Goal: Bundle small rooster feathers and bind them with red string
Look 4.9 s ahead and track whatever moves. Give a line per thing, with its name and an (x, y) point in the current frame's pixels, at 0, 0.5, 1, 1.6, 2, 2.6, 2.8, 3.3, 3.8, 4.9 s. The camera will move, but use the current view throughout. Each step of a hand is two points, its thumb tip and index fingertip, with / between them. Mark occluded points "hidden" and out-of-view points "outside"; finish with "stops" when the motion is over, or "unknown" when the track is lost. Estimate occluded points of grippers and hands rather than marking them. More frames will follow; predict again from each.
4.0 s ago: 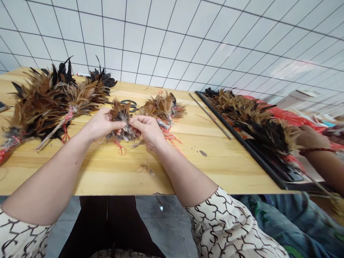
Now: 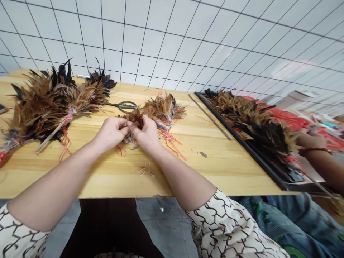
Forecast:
small bunch of brown rooster feathers: (137, 118) (129, 123) (132, 120) (143, 117) (140, 117) (139, 118) (137, 118) (136, 119) (138, 119) (142, 118)
left hand: (134, 130)/(130, 133) (119, 99)/(126, 115) (119, 97)/(127, 114) (131, 120)/(127, 121) (127, 116)/(123, 118) (129, 120)/(126, 121) (126, 118)/(125, 120) (126, 120)/(124, 121) (130, 123)/(126, 121) (135, 121)/(128, 120)
right hand: (127, 121)/(131, 121) (115, 124)/(123, 127) (120, 120)/(126, 123) (131, 112)/(139, 118) (127, 115)/(135, 120) (127, 116)/(134, 120) (127, 119)/(132, 120) (128, 120)/(130, 120) (127, 117)/(133, 120) (128, 115)/(134, 120)

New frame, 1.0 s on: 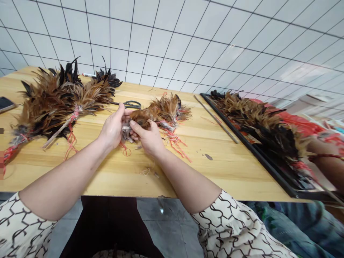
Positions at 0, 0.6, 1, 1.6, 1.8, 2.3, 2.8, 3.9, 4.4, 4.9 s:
small bunch of brown rooster feathers: (139, 120) (149, 117) (146, 117) (145, 118) (143, 118) (142, 119) (145, 119) (149, 119) (149, 119) (145, 119)
left hand: (126, 97)/(133, 113) (137, 120)/(133, 120) (134, 116)/(129, 118) (135, 120)/(132, 121) (132, 118)/(131, 119) (132, 120)/(130, 120) (136, 123)/(132, 120) (142, 121)/(134, 120) (138, 123)/(138, 132) (131, 123)/(130, 130)
right hand: (126, 120)/(131, 122) (138, 111)/(145, 118) (134, 115)/(141, 120) (134, 115)/(139, 120) (133, 118)/(138, 120) (134, 120)/(136, 120) (133, 117)/(139, 120) (135, 115)/(141, 120) (135, 114)/(139, 118) (137, 111)/(145, 118)

